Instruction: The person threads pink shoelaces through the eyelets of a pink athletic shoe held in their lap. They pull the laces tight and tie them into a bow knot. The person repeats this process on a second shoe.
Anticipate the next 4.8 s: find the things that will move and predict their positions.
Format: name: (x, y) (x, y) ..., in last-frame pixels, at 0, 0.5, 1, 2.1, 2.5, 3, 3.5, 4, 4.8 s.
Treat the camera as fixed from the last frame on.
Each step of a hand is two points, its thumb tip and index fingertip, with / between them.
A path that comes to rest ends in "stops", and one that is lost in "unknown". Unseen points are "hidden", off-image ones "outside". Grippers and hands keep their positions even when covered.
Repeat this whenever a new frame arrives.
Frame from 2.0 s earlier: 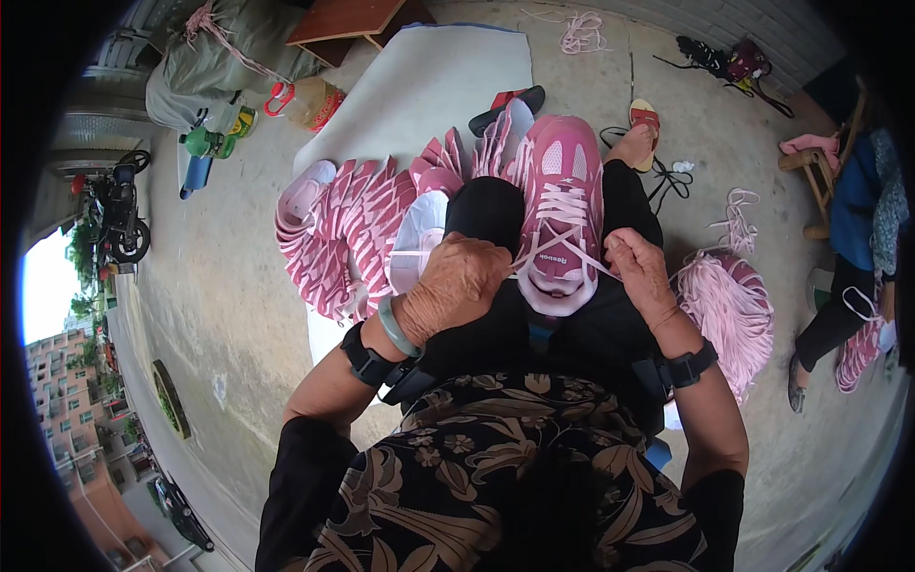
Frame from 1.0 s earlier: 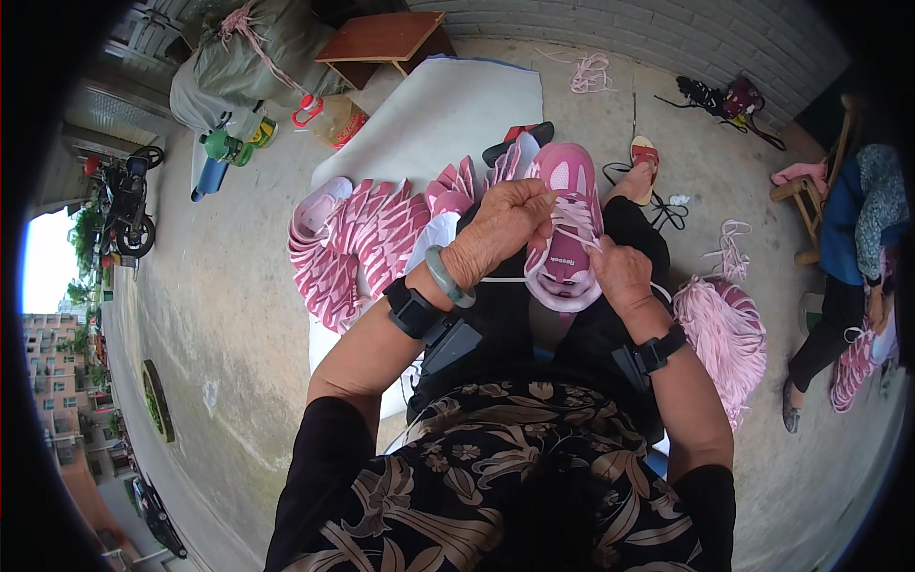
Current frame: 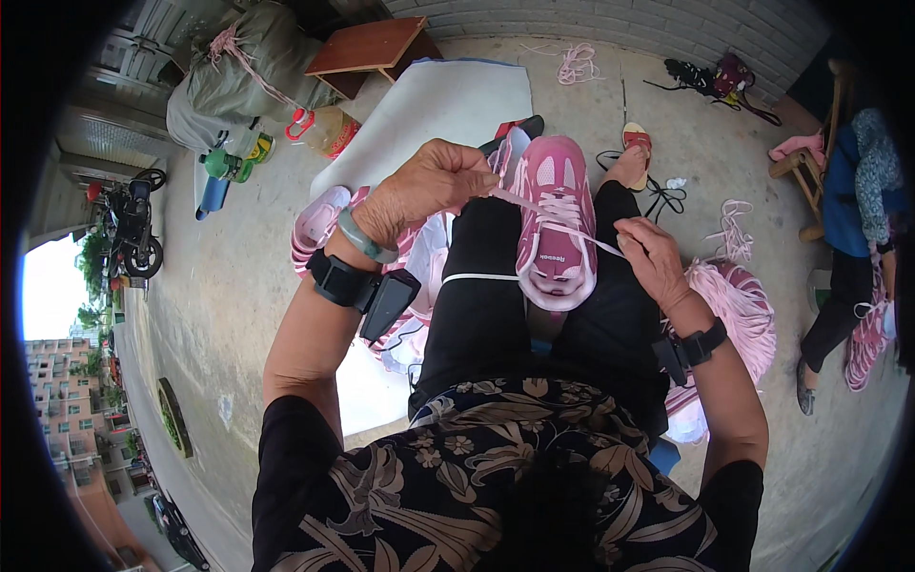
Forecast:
pink shoelace: (559, 219) (589, 217) (650, 211) (662, 244) (668, 234) (759, 349) (733, 321) (523, 293) (517, 229)
left hand: (499, 180)/(493, 191) (509, 162)/(508, 160) (587, 241)/(588, 234) (667, 245)/(684, 235) (647, 191)/(686, 180) (812, 329)/(791, 331) unknown
right hand: (620, 238)/(617, 224) (778, 112)/(738, 80) unknown

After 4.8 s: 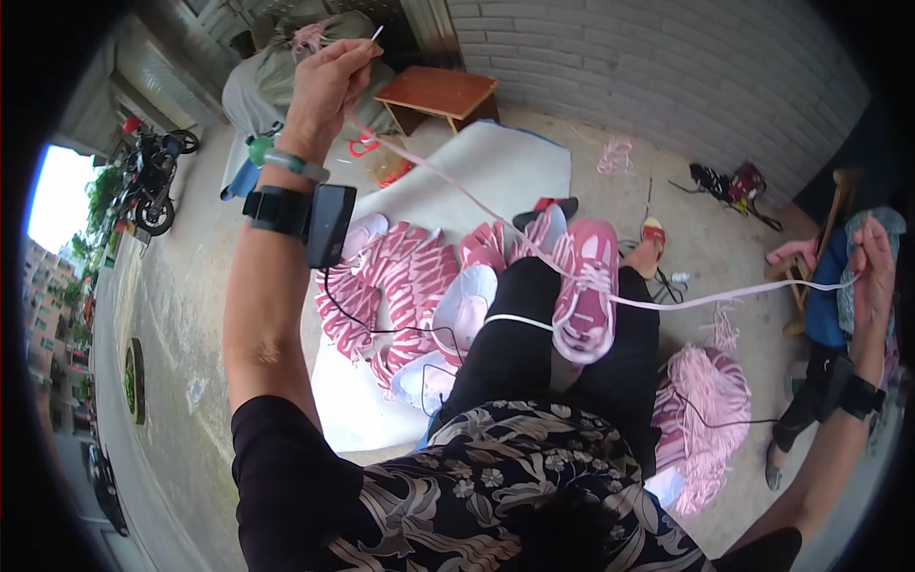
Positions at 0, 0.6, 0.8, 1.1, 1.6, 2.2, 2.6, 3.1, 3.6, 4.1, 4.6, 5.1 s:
pink shoelace: (590, 283) (595, 283) (591, 285) (593, 285) (594, 286) (601, 288) (602, 288) (598, 296) (596, 282) (581, 304) (596, 288) (593, 284)
left hand: (371, 50)/(380, 54) (579, 316)/(581, 312) (565, 311)/(567, 303) (568, 308)/(570, 300) (570, 307)/(573, 300) (579, 315)/(584, 300) (583, 313)/(589, 297) (582, 307)/(573, 297) (558, 285)/(569, 262) (576, 295)/(579, 282) (575, 319)/(578, 299) (571, 312)/(581, 297)
right hand: (868, 222)/(861, 209) (608, 309)/(603, 303) (599, 315)/(598, 306) (599, 316)/(601, 304) (600, 315)/(603, 301) (599, 313)/(602, 300) (599, 311)/(598, 301) (670, 341)/(671, 339) (612, 311)/(610, 299) (726, 400)/(724, 400) (628, 298)/(627, 281) (599, 317)/(599, 313)

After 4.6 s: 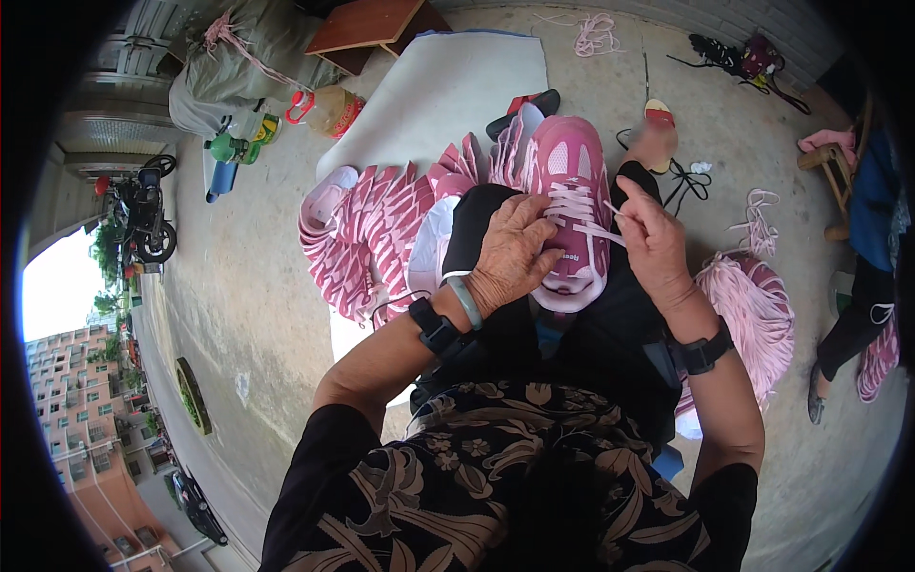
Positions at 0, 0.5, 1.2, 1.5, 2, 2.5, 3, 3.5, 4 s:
left hand: (555, 256)/(554, 230) (549, 246)/(559, 226) (546, 242)/(557, 218) (559, 235)/(563, 219) (563, 229)/(561, 219) (562, 231)/(557, 216) (538, 227)/(537, 211) (272, 240)/(270, 233) (512, 225)/(523, 195)
right hand: (623, 220)/(617, 197) (589, 248)/(588, 243) (578, 230)/(582, 226) (580, 227)/(584, 224) (643, 255)/(640, 246) (613, 237)/(607, 225) (688, 239)/(690, 228) (792, 350)/(797, 339) (610, 248)/(612, 231)

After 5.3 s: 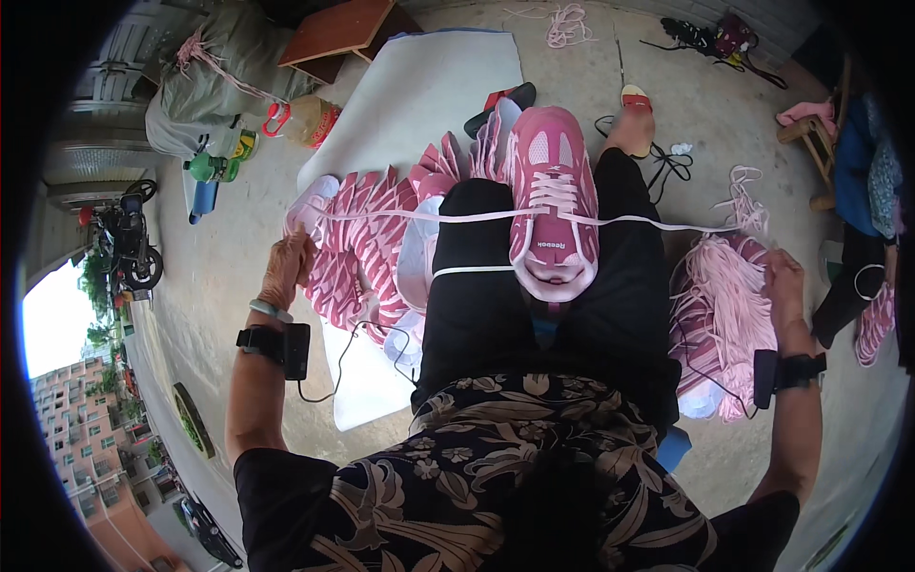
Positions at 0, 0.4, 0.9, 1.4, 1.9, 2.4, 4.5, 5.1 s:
pink shoelace: (553, 202) (554, 198) (556, 198) (556, 198) (556, 198) (557, 196) (572, 203) (556, 200)
left hand: (297, 226)/(305, 251) (521, 200)/(517, 228) (496, 187)/(498, 208) (507, 211)/(512, 226) (508, 210)/(514, 210) (513, 207)/(512, 199) (531, 193)/(519, 171) (523, 208)/(534, 187)
right hand: (782, 251)/(775, 261) (589, 209)/(583, 203) (597, 205)/(593, 200) (591, 207)/(592, 203) (590, 220)/(591, 210) (581, 208)/(586, 192) (703, 317)/(706, 303) (600, 246)/(602, 235)

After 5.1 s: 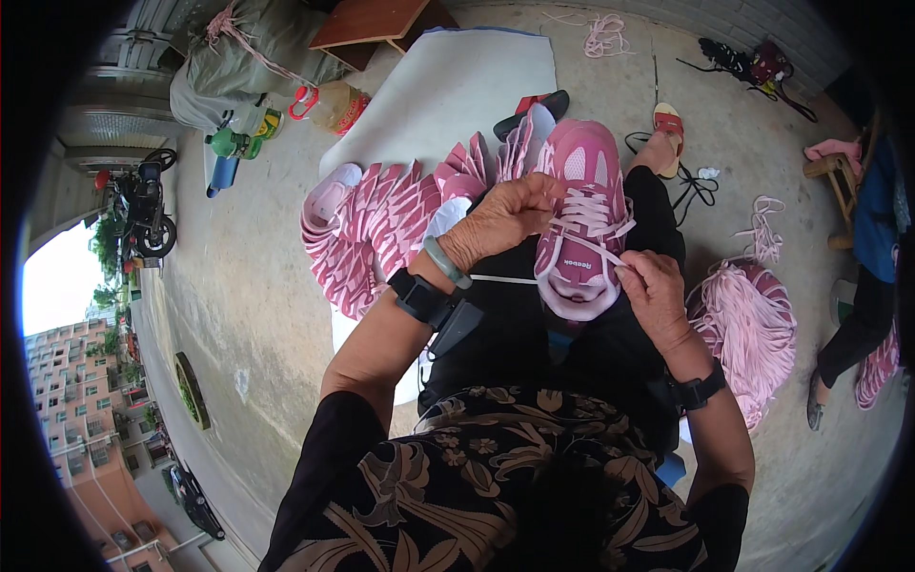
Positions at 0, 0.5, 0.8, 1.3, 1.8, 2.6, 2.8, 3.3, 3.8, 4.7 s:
pink shoelace: (585, 219) (584, 220) (586, 220) (591, 215) (601, 225) (580, 221) (582, 222) (567, 246) (579, 232) (583, 216)
left hand: (551, 224)/(565, 204) (543, 191)/(552, 195) (569, 215)/(564, 209) (585, 244)/(589, 229) (591, 243)/(595, 230) (314, 307)/(313, 306) (296, 308)/(294, 306) (210, 259)/(218, 256) (279, 214)/(275, 219) (589, 259)/(593, 266)
right hand: (623, 269)/(626, 258) (668, 298)/(669, 298) (686, 325)/(695, 311) (606, 265)/(614, 226) (611, 260)/(613, 222) (616, 246)/(627, 227) (615, 266)/(620, 254) (774, 333)/(772, 324) (842, 292)/(838, 299) (618, 247)/(617, 243)

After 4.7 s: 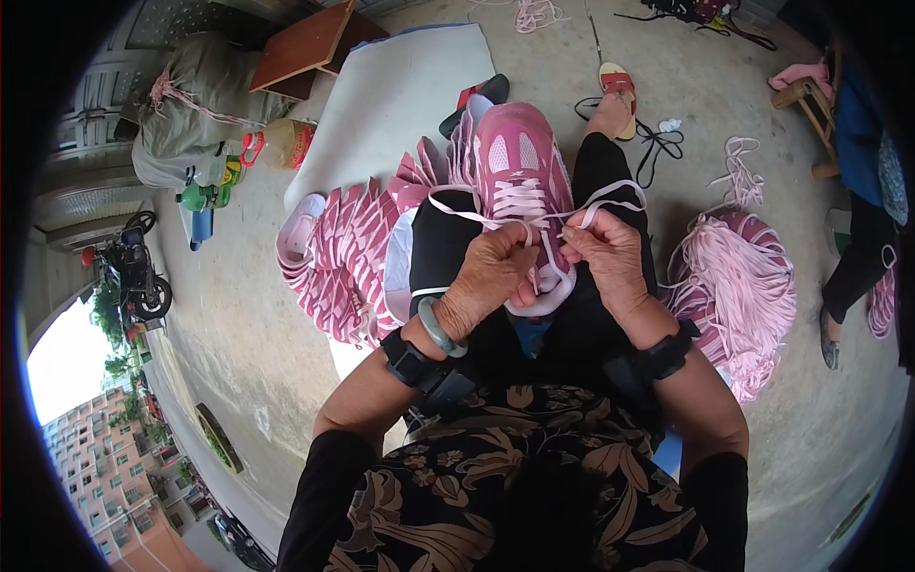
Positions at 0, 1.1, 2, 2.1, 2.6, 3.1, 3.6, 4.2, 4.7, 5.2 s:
pink shoelace: (522, 207) (526, 209) (533, 206) (533, 207) (530, 215) (525, 208) (524, 206) (526, 219) (525, 223) (513, 232)
left hand: (537, 250)/(543, 257) (483, 221)/(481, 217) (497, 215)/(490, 223) (492, 213)/(495, 229) (465, 226)/(462, 230) (543, 238)/(544, 232) (556, 236)/(552, 239) (389, 315)/(389, 317) (331, 300)/(335, 302) (280, 278)/(289, 273)
right hand: (567, 231)/(566, 226) (562, 241)/(576, 240) (521, 256)/(510, 249) (541, 270)/(532, 268) (684, 319)/(685, 311) (565, 254)/(567, 218) (575, 243)/(563, 219) (563, 259)/(563, 225) (591, 300)/(590, 282) (717, 290)/(715, 283)

